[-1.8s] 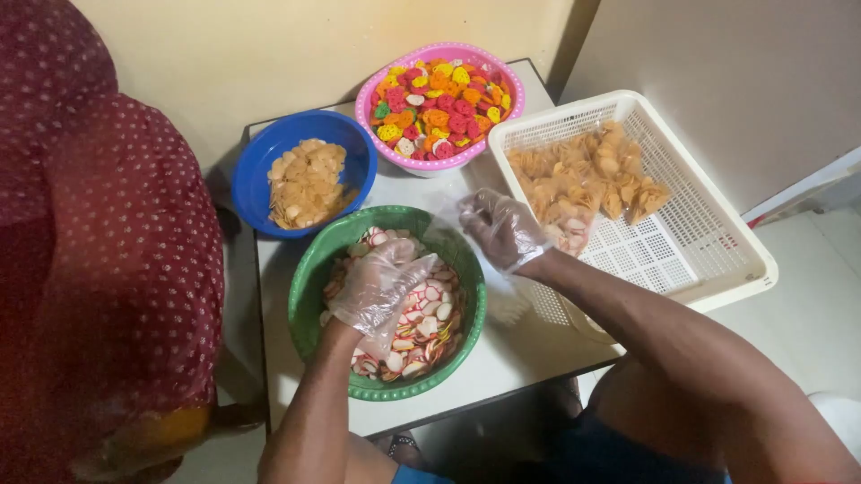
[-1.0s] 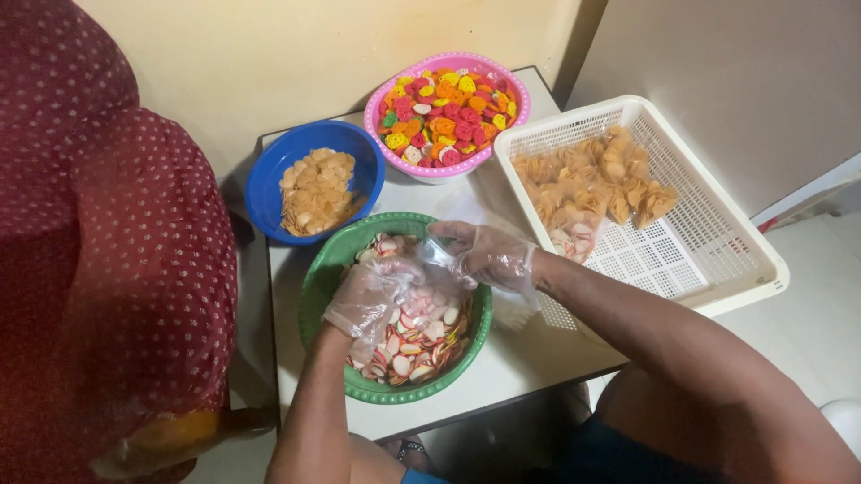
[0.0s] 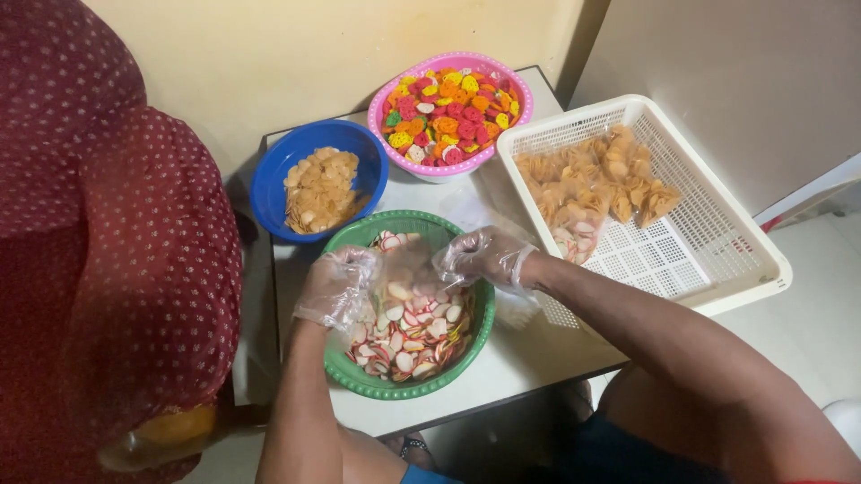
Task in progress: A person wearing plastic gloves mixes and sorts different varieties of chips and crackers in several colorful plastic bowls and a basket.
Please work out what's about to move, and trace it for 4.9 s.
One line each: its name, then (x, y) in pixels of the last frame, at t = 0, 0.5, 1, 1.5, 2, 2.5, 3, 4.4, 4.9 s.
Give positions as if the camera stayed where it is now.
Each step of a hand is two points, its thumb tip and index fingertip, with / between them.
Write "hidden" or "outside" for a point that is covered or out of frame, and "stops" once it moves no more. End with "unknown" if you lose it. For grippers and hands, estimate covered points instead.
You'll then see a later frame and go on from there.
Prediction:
small clear plastic bag: (404, 282) (431, 263) (432, 253) (430, 251) (417, 260) (394, 253) (371, 260) (377, 261) (394, 260)
left hand: (370, 273)/(378, 261) (448, 269)/(441, 260) (425, 259)/(430, 255) (412, 256)/(408, 249) (408, 234)/(413, 242) (377, 235)/(378, 236) (367, 242)/(364, 252) (360, 249)/(367, 253) (393, 257)/(393, 258)
right hand: (451, 266)/(443, 269) (439, 265)/(440, 261) (424, 277)/(439, 269) (458, 241)/(454, 243) (441, 255)/(438, 245) (422, 238)/(422, 233) (391, 333)/(389, 293) (410, 250)/(408, 239) (406, 247)/(401, 231)

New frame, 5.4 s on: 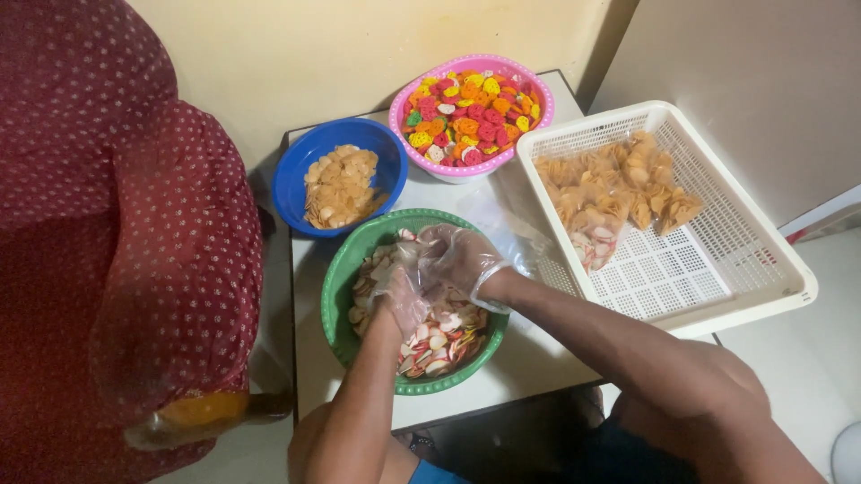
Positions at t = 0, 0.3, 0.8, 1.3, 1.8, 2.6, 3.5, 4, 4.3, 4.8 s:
small clear plastic bag: (417, 266) (419, 264) (417, 261) (415, 258) (413, 253) (409, 256) (404, 253) (396, 251) stops
left hand: (426, 284)/(418, 274) (421, 301)/(413, 282) (430, 232)/(428, 238) (410, 237)/(407, 236) (394, 220)/(406, 233) (427, 232)/(419, 224) (392, 222)/(395, 238) (381, 229)/(389, 252) (376, 221)/(387, 244) (375, 231)/(382, 253)
right hand: (424, 269)/(422, 240) (434, 256)/(427, 229) (430, 262)/(415, 227) (414, 262)/(408, 212) (437, 238)/(426, 213) (447, 236)/(425, 217) (455, 239)/(440, 222) (418, 327)/(429, 291) (426, 337)/(428, 325) (482, 312)/(483, 310)

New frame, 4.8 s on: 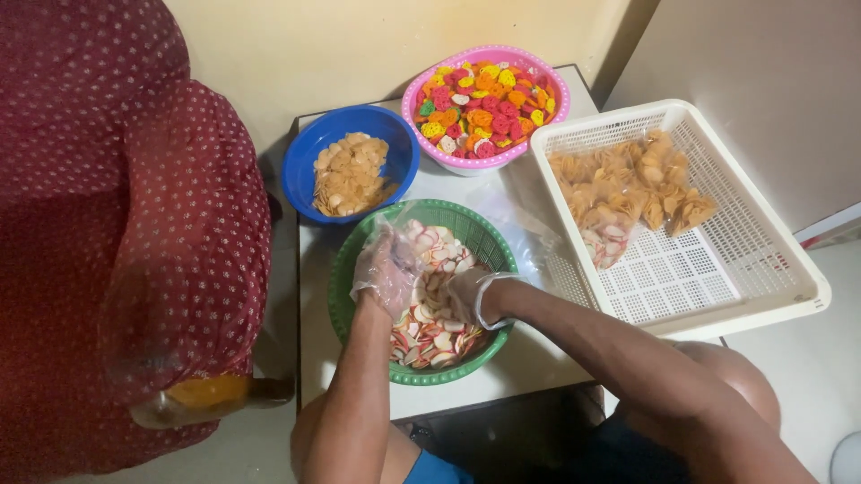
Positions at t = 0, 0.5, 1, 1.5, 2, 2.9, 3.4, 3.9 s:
small clear plastic bag: (404, 242) (402, 249) (424, 245) (434, 255) (437, 258) (420, 249) (414, 248) (409, 245)
handful of red-edged white crackers: hidden hidden (471, 212) (453, 230) hidden hidden hidden hidden
left hand: (387, 221)/(395, 244) (385, 232)/(389, 247) (405, 235)/(408, 245) (424, 224)/(439, 238) (440, 228)/(445, 237) (414, 230)/(411, 246) (418, 248)/(407, 267) (414, 249)/(393, 265)
right hand: (491, 307)/(492, 305) (468, 277)/(444, 270) (463, 215)/(451, 206) (457, 242)/(452, 227) (450, 246)/(438, 216) (479, 176)/(464, 179) (443, 327)/(451, 284) (450, 308)/(458, 305)

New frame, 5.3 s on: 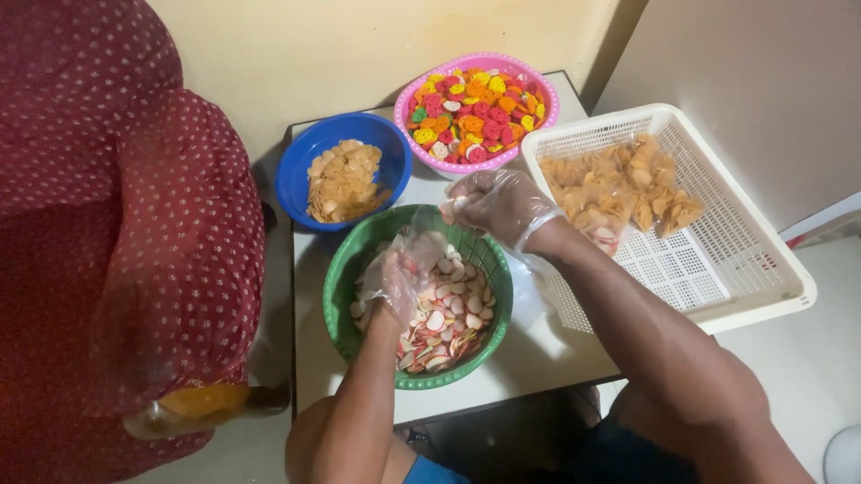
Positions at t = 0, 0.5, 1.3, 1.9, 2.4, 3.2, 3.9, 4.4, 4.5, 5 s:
small clear plastic bag: (421, 247) (430, 259) (423, 254) (411, 251) (408, 250) (404, 251) (403, 252) (422, 263) stops
handful of red-edged white crackers: (459, 204) (438, 237) hidden hidden hidden hidden hidden hidden hidden hidden
left hand: (401, 247)/(406, 254) (418, 237)/(432, 251) (406, 229)/(419, 236) (389, 222)/(406, 226) (381, 226)/(400, 227) (376, 234)/(390, 241) (373, 236)/(390, 242) (404, 229)/(424, 246) (409, 231)/(425, 243) (434, 242)/(419, 236)
right hand: (463, 212)/(447, 197) (445, 243)/(437, 223) (441, 229)/(420, 202) (448, 239)/(445, 227) (421, 311)/(438, 292) (467, 307)/(467, 295) (452, 241)/(438, 227) (448, 239)/(436, 232) (446, 247)/(434, 239) (436, 254)/(420, 223)

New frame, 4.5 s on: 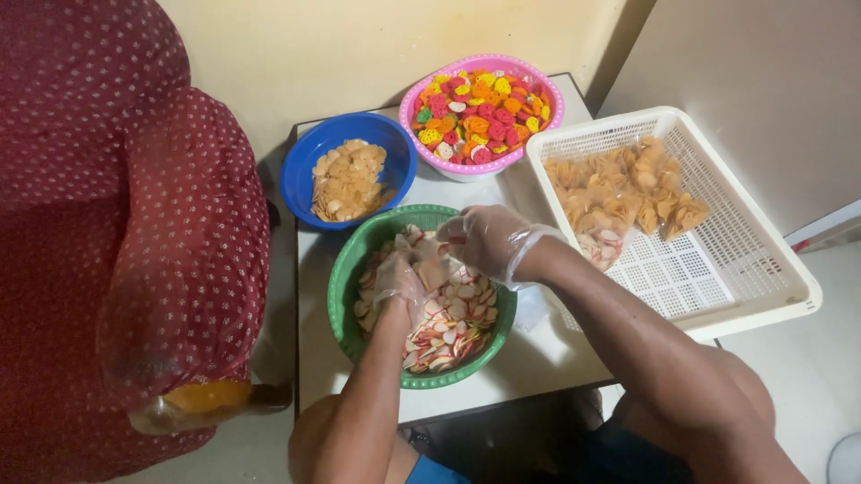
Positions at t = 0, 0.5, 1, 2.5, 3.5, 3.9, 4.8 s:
small clear plastic bag: (429, 266) (428, 267) (433, 269) (413, 258) stops
left hand: (416, 232)/(431, 244) (440, 243)/(425, 237) (420, 228)/(439, 257) (403, 216)/(420, 230) (385, 223)/(405, 227) (373, 222)/(396, 227) (379, 230)/(408, 248)
right hand: (452, 248)/(441, 240) (444, 255)/(427, 224) (456, 229)/(428, 205) (454, 295)/(459, 288) (452, 319)/(457, 307) (447, 323)/(457, 312) (456, 249)/(443, 236)

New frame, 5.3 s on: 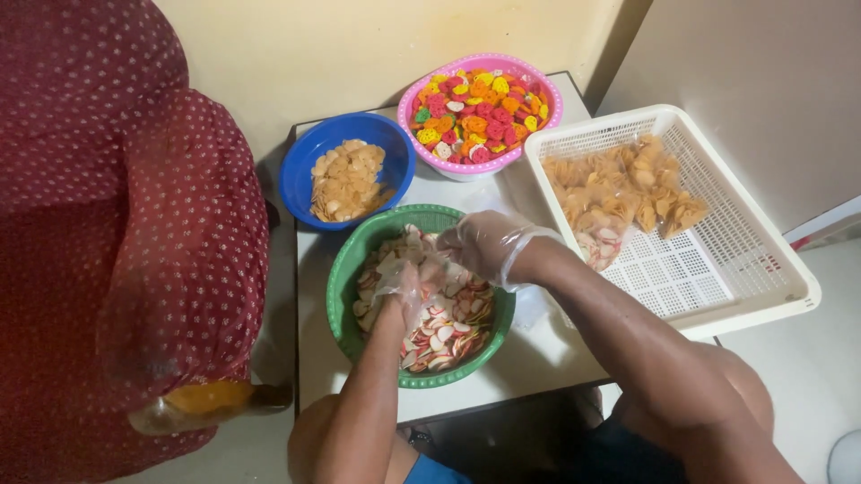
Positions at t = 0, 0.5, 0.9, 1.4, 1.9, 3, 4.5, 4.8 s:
left hand: (410, 243)/(426, 245) (416, 255)/(420, 243) (394, 226)/(409, 267) (407, 226)/(411, 245) (407, 231)/(414, 239) (411, 240)/(417, 246) (415, 220)/(431, 243) (418, 230)/(442, 249)
right hand: (452, 257)/(437, 245) (439, 245)/(425, 228) (439, 195)/(431, 183) (461, 294)/(455, 273) (437, 324)/(441, 303) (463, 317)/(470, 314) (439, 244)/(419, 227) (447, 243)/(438, 216)

